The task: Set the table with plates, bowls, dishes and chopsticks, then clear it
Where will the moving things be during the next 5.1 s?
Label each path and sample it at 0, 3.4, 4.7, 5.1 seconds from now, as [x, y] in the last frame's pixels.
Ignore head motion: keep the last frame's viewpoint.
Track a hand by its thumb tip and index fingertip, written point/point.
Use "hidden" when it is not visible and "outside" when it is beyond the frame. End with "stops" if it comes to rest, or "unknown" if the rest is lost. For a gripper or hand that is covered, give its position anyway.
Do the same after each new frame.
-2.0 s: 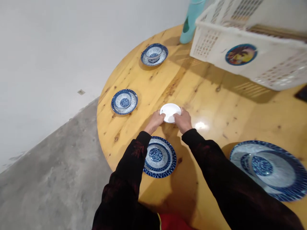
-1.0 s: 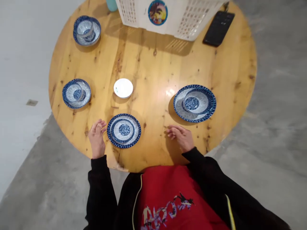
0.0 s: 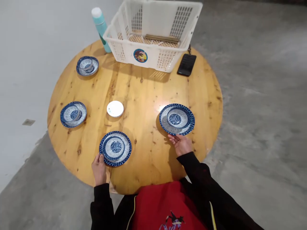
right hand: [175, 133]/[176, 135] [163, 147]/[163, 146] stops

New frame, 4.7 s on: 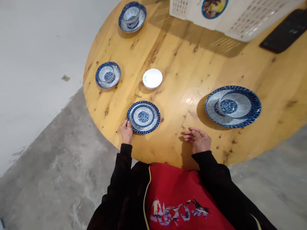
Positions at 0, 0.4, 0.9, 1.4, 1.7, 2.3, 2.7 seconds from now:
right hand: [191, 131]/[191, 130] [191, 133]/[191, 131] [193, 134]/[192, 132] [192, 134]/[192, 132] [191, 133]/[192, 131] [178, 104]/[179, 104] [159, 79]/[161, 80]

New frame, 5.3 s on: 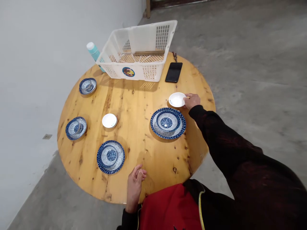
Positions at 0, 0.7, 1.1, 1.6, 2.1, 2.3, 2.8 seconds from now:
white dish with green motif: [109, 120] [109, 120] [109, 120] [114, 123] [120, 126] [132, 144] [139, 155]
left hand: [143, 168]/[143, 166] [142, 168]/[142, 165] [141, 171]/[143, 167] [135, 171]/[138, 166] [136, 160]/[139, 156] [140, 159]/[142, 156] [142, 159]/[146, 162]

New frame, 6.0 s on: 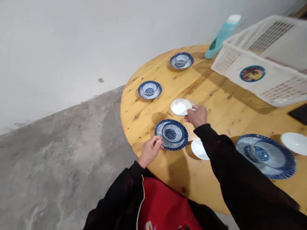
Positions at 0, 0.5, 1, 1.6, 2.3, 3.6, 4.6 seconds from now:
small white floral dish: [182, 107] [167, 149] [136, 143] [128, 129] [140, 116] [138, 103] [152, 104]
left hand: [160, 140]/[163, 140] [163, 153]/[162, 154] [128, 145]/[130, 147] [121, 127]/[124, 130] [138, 90]/[137, 94] [145, 85]/[143, 87] [145, 85]/[142, 87]
right hand: [187, 111]/[184, 111] [173, 150]/[171, 150] [140, 145]/[140, 146] [129, 131]/[130, 133] [140, 117]/[141, 121] [136, 104]/[138, 108] [150, 107]/[152, 109]

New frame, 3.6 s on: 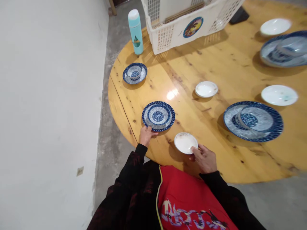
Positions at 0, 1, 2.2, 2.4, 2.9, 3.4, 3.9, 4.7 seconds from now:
small white floral dish: [186, 143] [191, 124] [189, 124] [190, 124] [187, 125] stops
small white floral dish: [206, 89] [206, 89] [206, 89] [206, 89] [206, 89] [207, 95] [207, 100] [172, 153]
left hand: [153, 123]/[153, 127] [154, 124]/[154, 128] [156, 136]/[157, 139] [156, 136]/[157, 139] [155, 135]/[156, 139] [154, 136]/[155, 139] [155, 137]/[156, 140] [166, 158]/[165, 161]
right hand: [191, 147]/[190, 147] [197, 129]/[194, 127] [194, 129]/[195, 122] [195, 129]/[195, 123] [199, 122]/[199, 122] unknown

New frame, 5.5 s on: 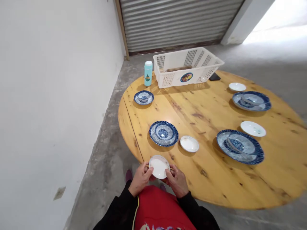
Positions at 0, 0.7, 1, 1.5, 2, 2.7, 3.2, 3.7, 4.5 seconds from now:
small white floral dish: [159, 167] [135, 148] [136, 138] [138, 126] [140, 114] [148, 112] stops
left hand: [154, 167]/[154, 167] [131, 148]/[133, 148] [132, 138]/[134, 139] [135, 124]/[137, 128] [137, 114]/[136, 116] [145, 112]/[145, 114] stops
right hand: [165, 169]/[165, 168] [140, 152]/[142, 153] [140, 141]/[142, 142] [142, 130]/[143, 132] [138, 125]/[142, 129] [140, 128]/[144, 134] stops

